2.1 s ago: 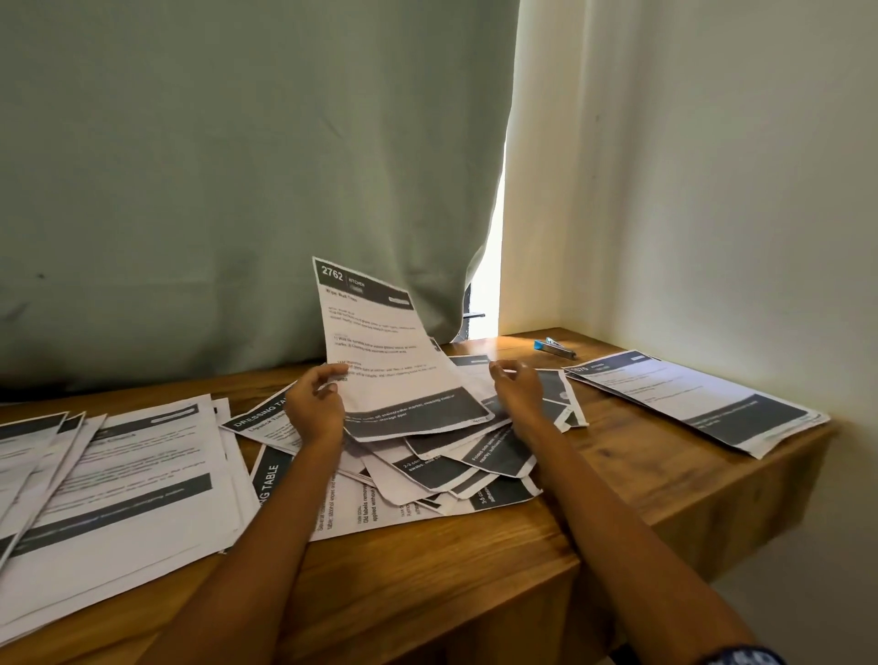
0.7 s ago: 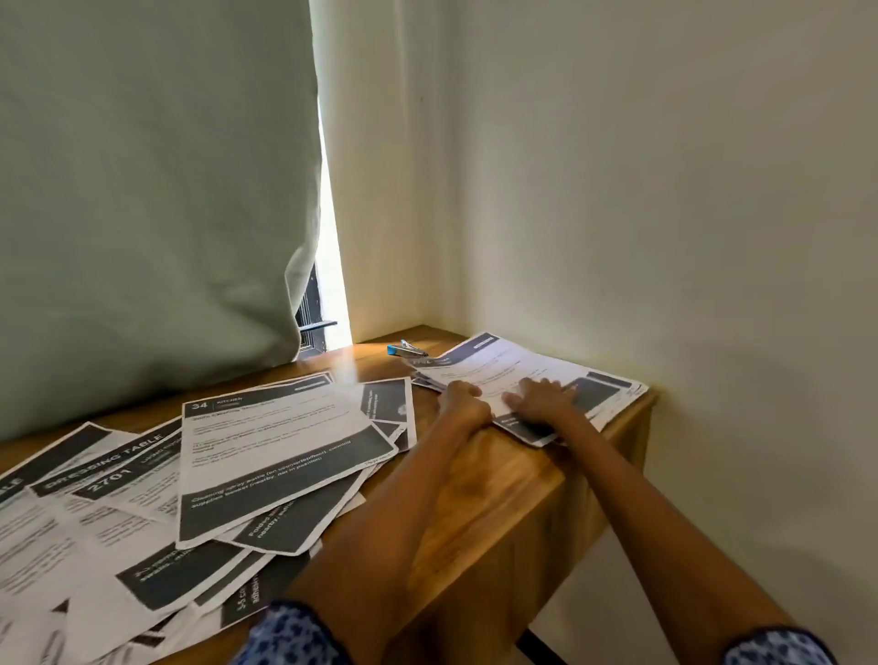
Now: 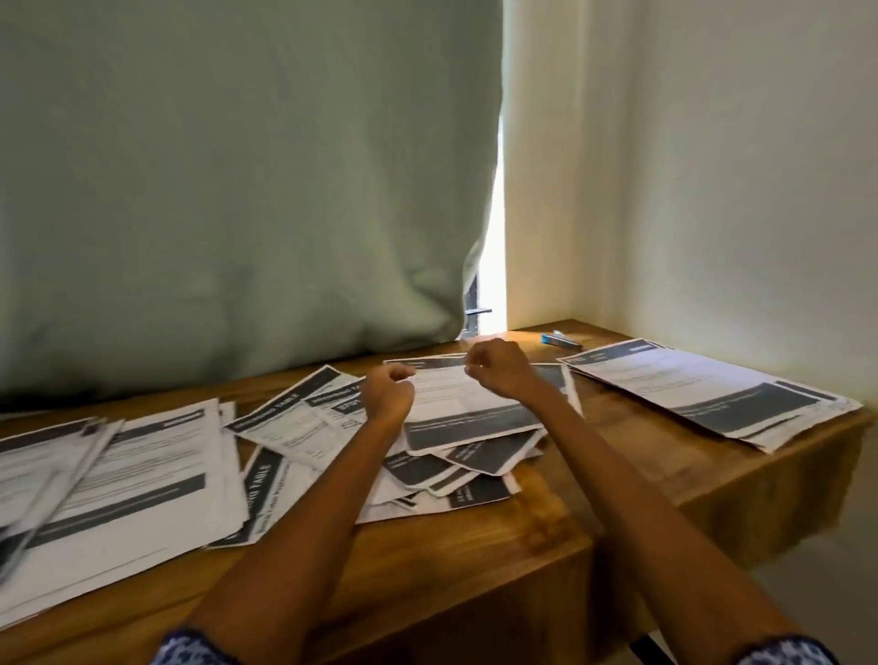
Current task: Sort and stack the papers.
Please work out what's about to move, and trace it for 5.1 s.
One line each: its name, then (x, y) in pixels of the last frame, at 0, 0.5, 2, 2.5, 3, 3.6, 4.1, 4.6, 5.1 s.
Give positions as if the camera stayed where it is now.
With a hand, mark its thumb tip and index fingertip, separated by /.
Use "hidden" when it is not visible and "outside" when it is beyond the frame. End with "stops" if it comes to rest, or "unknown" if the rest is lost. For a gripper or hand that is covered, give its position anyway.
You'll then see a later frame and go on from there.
Dressing Table sheet on compact powder case: (343, 415) (340, 424) (272, 364) (306, 392) (306, 405) (246, 381) (143, 425) (87, 438) outside
left hand: (404, 384)/(411, 369) (280, 434)/(279, 431) (178, 373)/(175, 357) (214, 392)/(214, 379) (213, 407)/(211, 395) outside outside outside outside
right hand: (464, 368)/(466, 368) (324, 431)/(333, 417) (344, 354)/(336, 361) (346, 368)/(345, 362) (331, 381)/(338, 361) (246, 375)/(250, 350) (104, 411)/(120, 381) (35, 424)/(46, 393) outside

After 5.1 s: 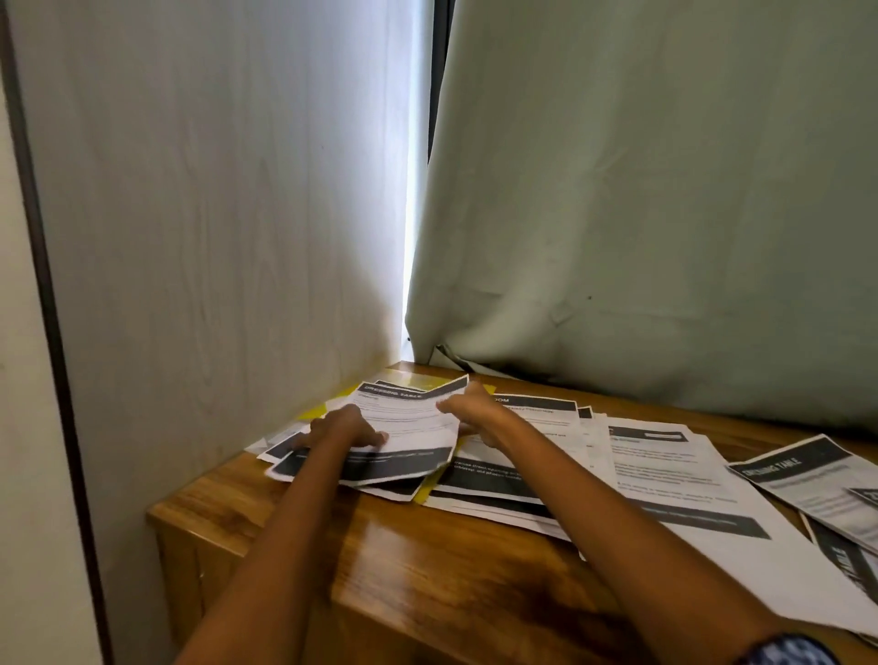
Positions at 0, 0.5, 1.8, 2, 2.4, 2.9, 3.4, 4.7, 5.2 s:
printed sheet headed 34 Kitchen: outside outside outside (813, 502) (790, 461) (797, 431) outside outside outside
left hand: (389, 436)/(348, 424) (472, 409)/(461, 404) (850, 492)/(845, 486) (866, 448)/(865, 466) (801, 465)/(787, 443) (801, 448)/(786, 432) outside outside outside
right hand: (437, 404)/(456, 390) (595, 410)/(598, 389) outside (870, 467)/(853, 439) outside outside outside outside outside

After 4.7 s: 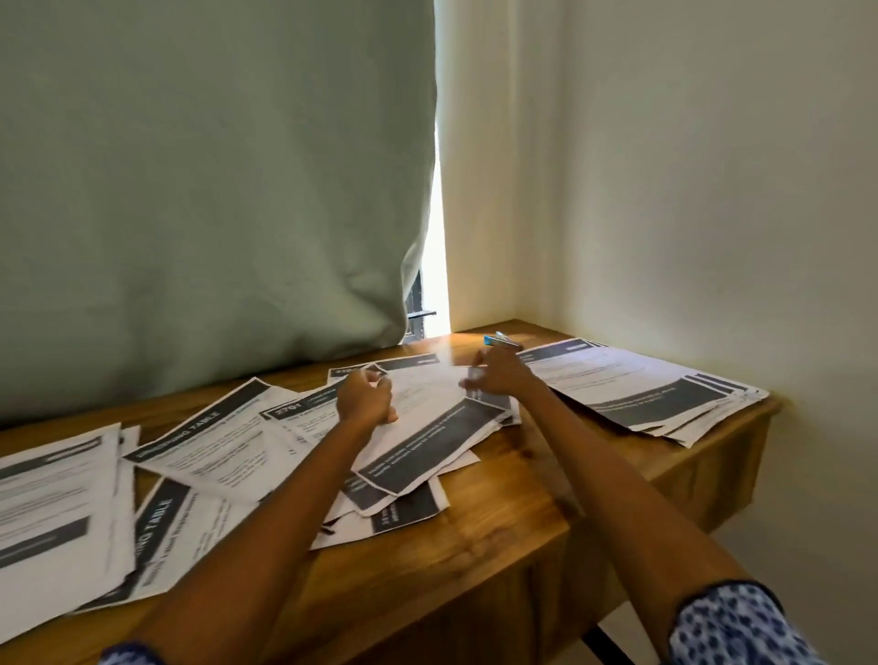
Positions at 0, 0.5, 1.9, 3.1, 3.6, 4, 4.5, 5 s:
printed sheet headed 2701: (401, 425) (351, 345) (25, 350) (164, 349) (575, 339) (599, 379) (588, 368) (588, 368)
printed sheet headed Multi-Room: hidden (383, 438) (383, 438) (383, 438) (383, 438) (383, 438) (382, 432) (272, 362)
left hand: (388, 377)/(381, 377) (250, 404)/(253, 415) outside (75, 401)/(0, 346) (541, 381)/(526, 362) (560, 377)/(538, 373) (319, 406)/(316, 398) (214, 403)/(211, 413)
right hand: (462, 385)/(475, 369) (444, 326)/(437, 326) (128, 375)/(137, 350) (264, 368)/(266, 343) (612, 336)/(625, 321) (601, 375)/(620, 361) (427, 408)/(447, 387) (379, 355)/(384, 346)

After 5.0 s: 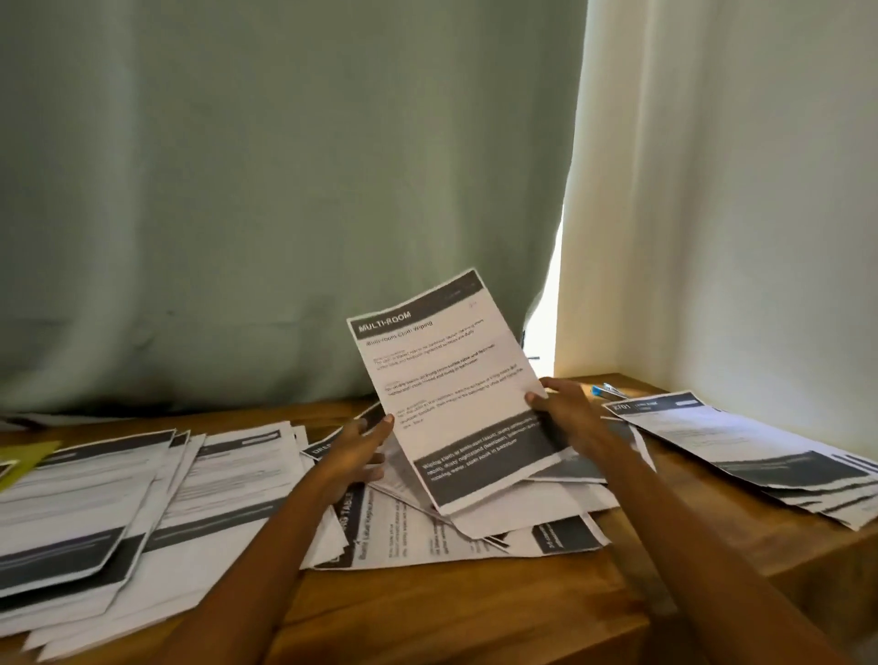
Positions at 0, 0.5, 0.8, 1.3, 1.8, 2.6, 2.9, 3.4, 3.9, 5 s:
printed sheet headed Multi-Room: (453, 388) (356, 411) (357, 413) (271, 414) outside outside outside outside stops
Dressing Table sheet on lipstick tube: (385, 457) (385, 457) (385, 457) (385, 457) (385, 457) (385, 457) (385, 457) (385, 457) (378, 463) (341, 408)
left hand: (394, 416)/(381, 424) (287, 434)/(290, 417) (287, 434)/(290, 421) (177, 436)/(180, 426) outside outside outside (280, 434)/(282, 440) (315, 445)/(315, 442) (290, 415)/(288, 399)
right hand: (526, 393)/(526, 385) (417, 399)/(416, 401) (416, 405)/(416, 403) (349, 393)/(350, 379) (83, 431)/(89, 411) outside outside (378, 447)/(382, 432) (366, 450)/(366, 434) (418, 393)/(412, 395)

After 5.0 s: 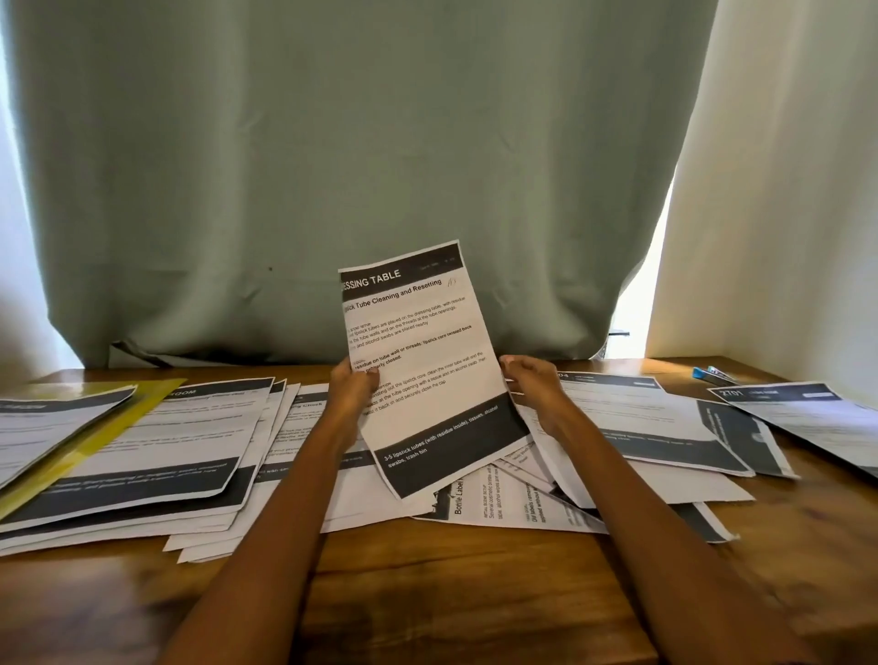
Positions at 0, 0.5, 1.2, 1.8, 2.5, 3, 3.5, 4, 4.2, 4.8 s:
Dressing Table sheet on lipstick tube: (428, 367) (411, 361) (435, 395) (225, 368) (29, 406) outside (36, 422) stops
printed sheet headed 3104 Kitchen: (638, 422) (638, 422) (638, 422) (638, 422) (638, 422) (638, 422) (638, 422) (638, 422) (621, 421) (445, 389)
left hand: (379, 370)/(377, 355) (344, 351)/(350, 348) (361, 397)/(363, 401) (105, 402)/(99, 394) outside (11, 465)/outside (307, 405)/(305, 395) (408, 402)/(411, 398) (418, 406)/(421, 401) (395, 393)/(394, 374)
right hand: (505, 359)/(497, 360) (480, 371)/(474, 366) (495, 379)/(494, 368) (333, 358)/(325, 349) (194, 372)/(194, 362) (83, 404)/(98, 378) (394, 375)/(388, 363) (540, 417)/(548, 406) (528, 405)/(533, 392) (501, 353)/(503, 345)

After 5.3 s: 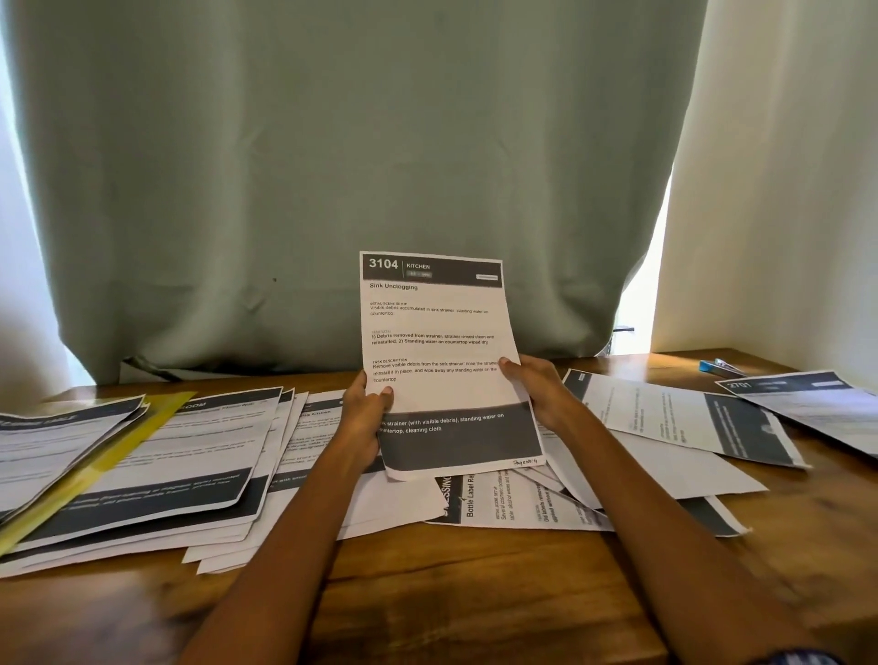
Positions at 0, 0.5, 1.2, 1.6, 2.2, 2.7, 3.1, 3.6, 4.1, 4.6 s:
printed sheet headed 3104 Kitchen: (442, 363) (589, 341) (858, 418) outside (874, 421) stops
printed sheet headed 3800 Kitchen: (675, 417) (675, 417) (675, 417) (675, 417) (658, 417) (623, 419) (553, 412) (539, 425) (541, 403) (473, 418)
left hand: (389, 387)/(385, 366) (543, 386)/(529, 350) (858, 464)/(812, 406) (688, 413)/(677, 396) (559, 410)/(532, 399) (545, 406)/(523, 402) (484, 405)/(496, 382) (454, 393)/(458, 377) (471, 394)/(475, 380) (362, 439)/(357, 419)
right hand: (498, 363)/(494, 363) (656, 316)/(675, 302) outside (774, 389)/(778, 383) (619, 410)/(618, 407) (555, 441)/(554, 429) (598, 387)/(592, 372) (574, 377)/(575, 376) (586, 365)/(589, 361) (500, 376)/(500, 362)

